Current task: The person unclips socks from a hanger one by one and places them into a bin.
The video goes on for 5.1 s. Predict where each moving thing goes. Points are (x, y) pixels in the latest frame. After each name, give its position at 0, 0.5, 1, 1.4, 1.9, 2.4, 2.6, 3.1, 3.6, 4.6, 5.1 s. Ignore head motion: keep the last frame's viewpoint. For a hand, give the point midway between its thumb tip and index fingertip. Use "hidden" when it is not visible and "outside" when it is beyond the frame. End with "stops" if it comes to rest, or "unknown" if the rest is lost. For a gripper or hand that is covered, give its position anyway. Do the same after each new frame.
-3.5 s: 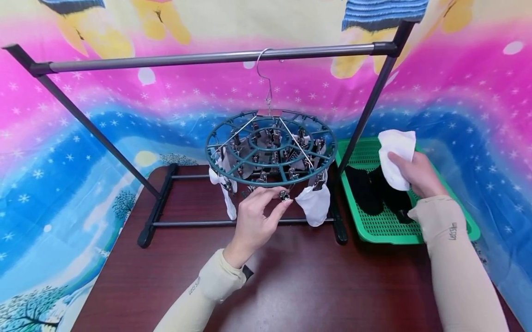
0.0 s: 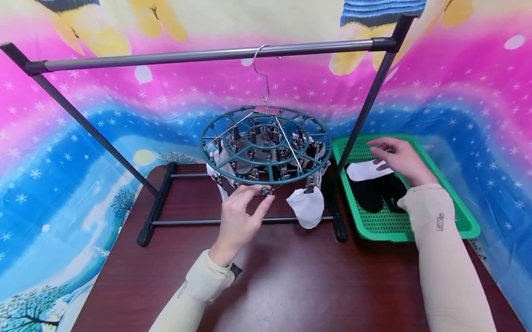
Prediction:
white sock: (307, 207) (307, 207) (280, 218) (282, 218) (295, 227) (302, 230) (300, 231) (300, 231) (300, 231) (303, 233) (312, 234)
left hand: (274, 193) (258, 190) (248, 187) (248, 189) (255, 196) (285, 196) (289, 195) (289, 196) (288, 197) (288, 197) (284, 195)
right hand: (373, 146) (328, 194) (295, 214) (282, 217) (285, 217) (287, 220) (286, 220) (286, 221) (287, 219) (294, 226) (304, 230)

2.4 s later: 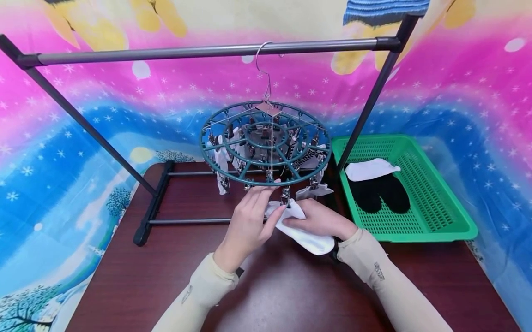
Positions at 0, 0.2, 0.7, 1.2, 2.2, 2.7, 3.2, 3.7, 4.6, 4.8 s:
white sock: (303, 231) (300, 233) (301, 232) (301, 232) (305, 236) (314, 238) (342, 227) (385, 190) (376, 193) (371, 195)
left hand: (285, 196) (289, 195) (288, 196) (288, 198) (288, 197) (284, 195) (279, 193) (278, 193) stops
right hand: (286, 220) (285, 220) (285, 221) (286, 220) (293, 227) (304, 230) (331, 215) (373, 171) (370, 189) (368, 191)

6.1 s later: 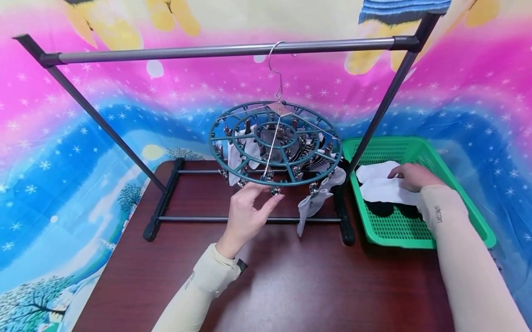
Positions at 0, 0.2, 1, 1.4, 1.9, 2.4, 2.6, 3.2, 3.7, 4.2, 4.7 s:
gray sock: (310, 207) (310, 207) (310, 207) (310, 207) (310, 207) (310, 207) (310, 207) (295, 220) (307, 221) (313, 222) (323, 232)
left hand: (282, 194) (281, 194) (281, 194) (287, 199) (266, 181) (253, 174) (248, 173) (246, 169) (240, 167) (274, 194) (294, 213)
right hand: (400, 179) (400, 179) (398, 187) (397, 184) (389, 175) (357, 187) (342, 198) (312, 218) (317, 223) (318, 224) (315, 214)

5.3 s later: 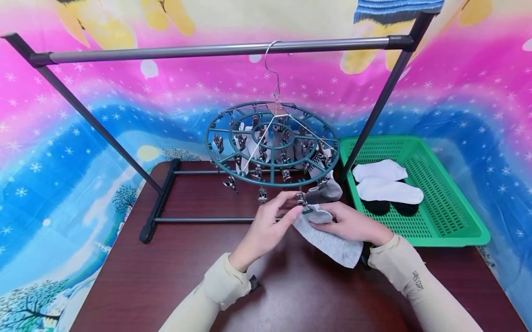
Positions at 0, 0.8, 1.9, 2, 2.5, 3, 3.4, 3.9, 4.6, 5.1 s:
gray sock: (328, 239) (328, 240) (327, 240) (328, 241) (338, 239) (352, 222) (374, 195) (381, 172) (371, 176) (370, 182)
left hand: (304, 203) (308, 199) (308, 199) (307, 198) (300, 193) (297, 193) (295, 193) stops
right hand: (310, 221) (310, 223) (309, 228) (310, 229) (329, 228) (354, 213) (372, 186) (380, 150) (369, 154) (368, 168)

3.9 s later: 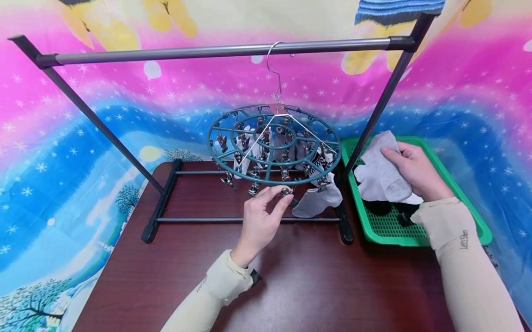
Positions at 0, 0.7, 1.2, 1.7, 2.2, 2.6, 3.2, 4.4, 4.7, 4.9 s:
gray sock: (382, 172) (372, 176) (372, 182) (374, 183) stops
gray sock: (318, 200) (318, 200) (318, 200) (318, 200) (318, 200) (318, 200) (318, 200) (318, 200) (308, 204) (315, 207)
left hand: (295, 193) (295, 193) (293, 193) (292, 193) (293, 193) (292, 193) (292, 193) (285, 191) stops
right hand: (381, 151) (370, 155) (369, 169) (379, 169) (384, 171) (385, 172) (386, 175) (331, 201) (315, 207) (311, 216)

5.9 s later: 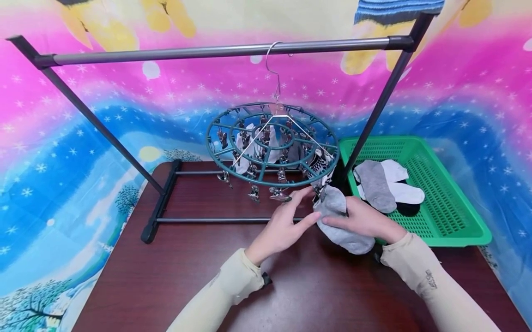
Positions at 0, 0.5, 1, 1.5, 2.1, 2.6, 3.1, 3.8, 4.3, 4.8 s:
gray sock: (339, 221) (337, 223) (340, 222) (340, 223) (341, 226) (354, 228) (386, 191) (398, 173) (394, 182) (398, 185)
left hand: (320, 200) (325, 190) (312, 192) (311, 194) (307, 195) (304, 194) (304, 195) stops
right hand: (324, 218) (322, 219) (337, 226) (339, 227) (338, 228) (350, 225) (380, 186) (392, 161) (389, 168) (403, 168)

